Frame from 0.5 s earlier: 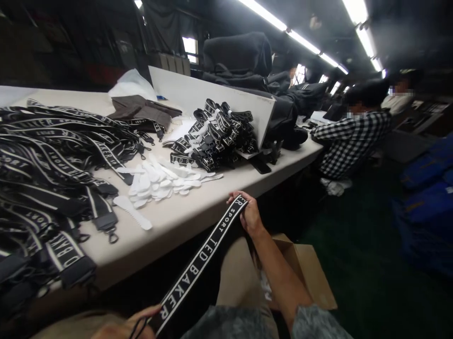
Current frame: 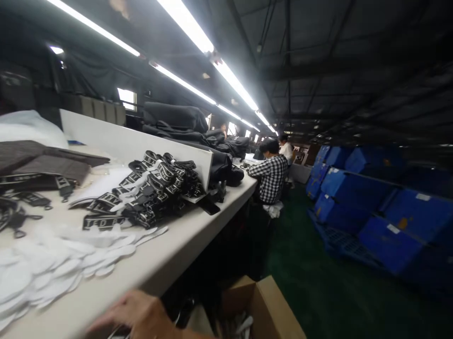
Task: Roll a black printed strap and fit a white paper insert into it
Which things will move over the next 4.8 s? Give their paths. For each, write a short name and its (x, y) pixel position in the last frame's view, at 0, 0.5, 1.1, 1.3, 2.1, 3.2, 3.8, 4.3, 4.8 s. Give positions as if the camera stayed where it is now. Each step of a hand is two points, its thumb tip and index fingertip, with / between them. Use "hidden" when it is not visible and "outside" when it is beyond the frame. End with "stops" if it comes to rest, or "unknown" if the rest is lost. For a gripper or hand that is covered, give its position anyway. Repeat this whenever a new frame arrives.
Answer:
black printed strap: (180, 315) outside outside outside outside outside outside outside outside
right hand: outside outside outside outside outside outside outside outside (155, 276)/(154, 272)

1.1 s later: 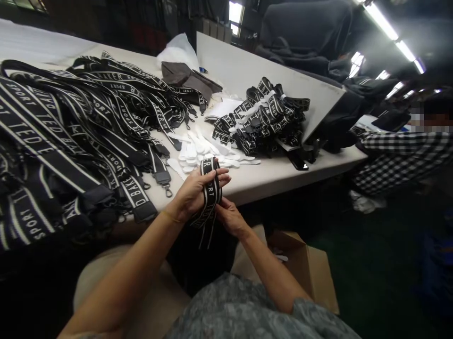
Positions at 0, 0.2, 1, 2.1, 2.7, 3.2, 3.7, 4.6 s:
black printed strap: (210, 193) (210, 191) (209, 203) (196, 201) (199, 201) (200, 200) (246, 215) (250, 198)
left hand: (217, 172)/(219, 161) (216, 173)/(221, 163) (219, 170)/(227, 173) (198, 159)/(204, 161) (190, 163)/(196, 162) (185, 150)/(196, 158) (238, 259)/(240, 245) (257, 211)/(256, 202)
right hand: (213, 205)/(207, 197) (209, 205)/(203, 202) (208, 213)/(202, 208) (197, 221)/(195, 211) (192, 230)/(190, 223) (206, 223)/(201, 223) (258, 188)/(255, 185) (259, 168)/(260, 163)

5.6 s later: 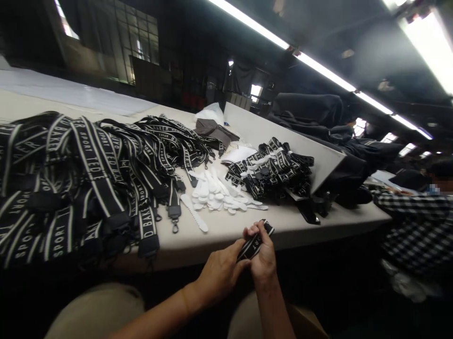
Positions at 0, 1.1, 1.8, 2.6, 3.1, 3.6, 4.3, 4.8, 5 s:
black printed strap: (255, 242) (159, 185) (158, 184) (215, 208) (217, 215) (226, 228) (255, 280) (244, 313) (240, 327)
white paper insert strip: hidden (194, 175) (221, 150) (217, 182) (235, 211) (239, 231) (251, 267) (247, 297) (245, 310)
left hand: (247, 263)/(250, 242) (162, 180)/(167, 185) (161, 182)/(166, 183) (209, 215)/(214, 212) (218, 214)/(222, 213) (229, 225)/(229, 217) (260, 280)/(257, 277) unknown
right hand: (258, 220)/(260, 227) (195, 177)/(196, 176) (222, 147)/(223, 151) (217, 186)/(221, 189) (229, 207)/(227, 210) (235, 231)/(235, 234) (259, 284)/(254, 285) unknown

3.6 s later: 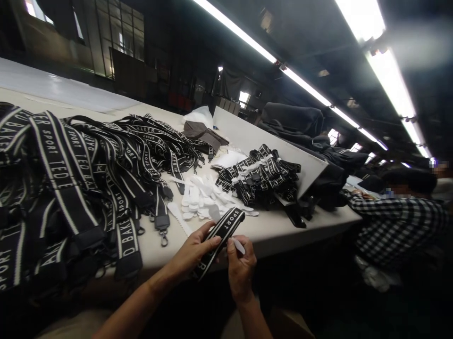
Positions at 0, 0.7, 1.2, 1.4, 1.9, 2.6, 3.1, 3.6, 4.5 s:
black printed strap: (220, 239) (250, 294) (239, 332) outside outside outside outside outside outside
white paper insert strip: (234, 242) (247, 279) (242, 313) (239, 327) outside outside outside outside outside
left hand: (224, 237)/(223, 226) (256, 293)/(252, 289) unknown
right hand: (230, 242)/(230, 245) (255, 298)/(249, 299) unknown

